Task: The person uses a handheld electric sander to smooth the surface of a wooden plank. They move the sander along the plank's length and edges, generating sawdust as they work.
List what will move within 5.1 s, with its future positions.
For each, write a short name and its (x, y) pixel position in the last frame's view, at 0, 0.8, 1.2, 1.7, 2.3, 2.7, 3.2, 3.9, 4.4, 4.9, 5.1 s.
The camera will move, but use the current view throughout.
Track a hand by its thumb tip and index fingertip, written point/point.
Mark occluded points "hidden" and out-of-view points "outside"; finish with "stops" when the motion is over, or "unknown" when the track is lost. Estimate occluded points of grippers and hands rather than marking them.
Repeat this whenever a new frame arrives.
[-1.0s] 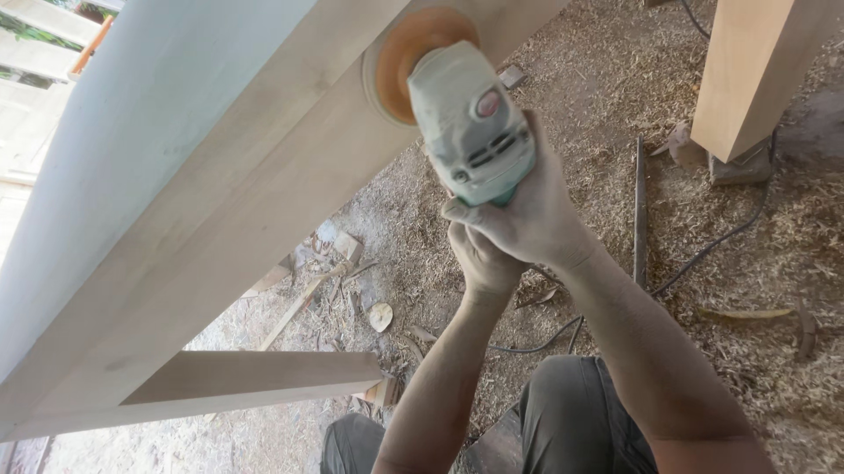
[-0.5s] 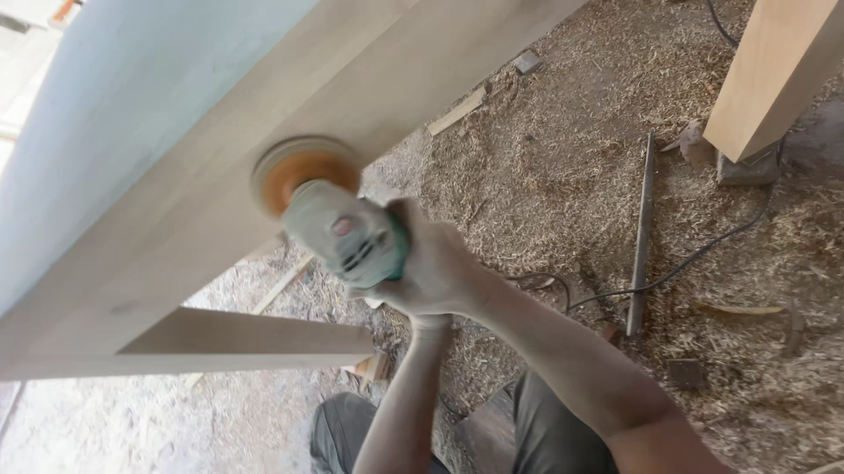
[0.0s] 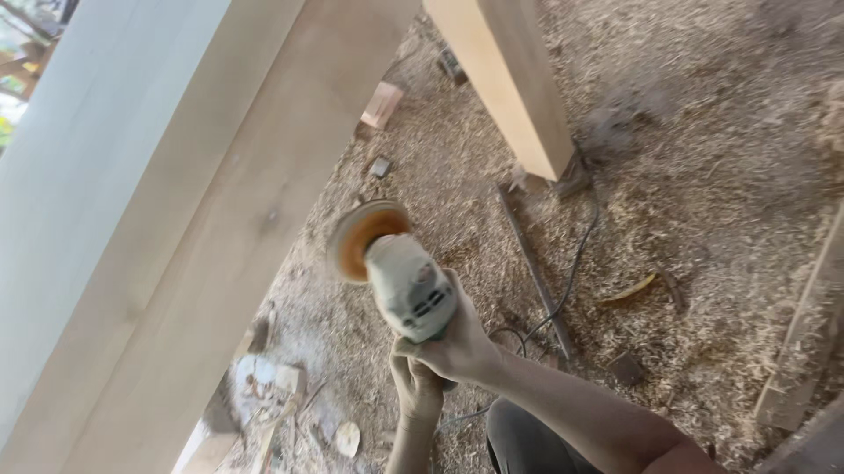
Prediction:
handheld electric sander with orange disc: (402, 279) (411, 291) (444, 252) (461, 164) (380, 202) (411, 122) (448, 26) (469, 86) (566, 73) (673, 59) outside
black power cord: (534, 332) (534, 332) (534, 332) (534, 332) (534, 332) (534, 332) (534, 332) (534, 332) (531, 274) (528, 330) (483, 257)
left hand: (402, 342)/(425, 319) (365, 359)/(394, 333) (392, 319)/(401, 273) (457, 224)/(482, 188) (437, 185)/(425, 176) (420, 186)/(440, 160) (430, 94)/(464, 91) (450, 153)/(450, 144) (516, 315)/(519, 322) (476, 303)/(470, 281) (498, 166)/(499, 151)
right hand: (391, 345)/(414, 278) (361, 334)/(393, 305) (382, 300)/(413, 267) (440, 228)/(455, 142) (419, 224)/(414, 140) (424, 163)/(437, 80) (440, 75)/(454, 14) (468, 132)/(499, 82) unknown

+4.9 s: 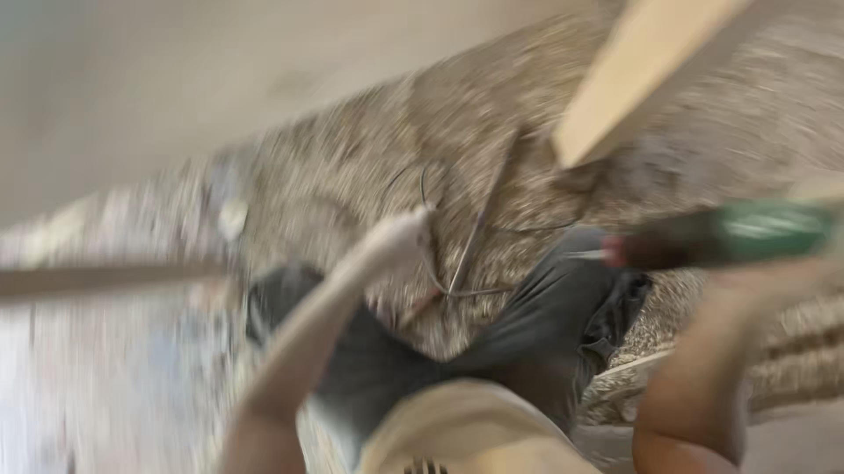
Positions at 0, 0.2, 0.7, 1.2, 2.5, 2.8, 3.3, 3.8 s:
handheld electric sander with orange disc: (758, 234) (802, 143) (777, 9) outside outside outside (489, 94) (634, 20)
black power cord: (442, 283) (461, 204) stops
left hand: (423, 233)/(434, 210) (557, 190)/(570, 163) (665, 97)/(685, 72) (616, 90)/(645, 65) (692, 59)/(713, 16) (652, 73)/(668, 38) (500, 134)/(537, 102) (560, 78)/(584, 71)
right hand: outside (723, 176)/(766, 139) (684, 98)/(773, 25) (635, 82)/(728, 3) (693, 61)/outside (658, 74)/outside (467, 169)/(550, 87) (559, 103)/(660, 21)

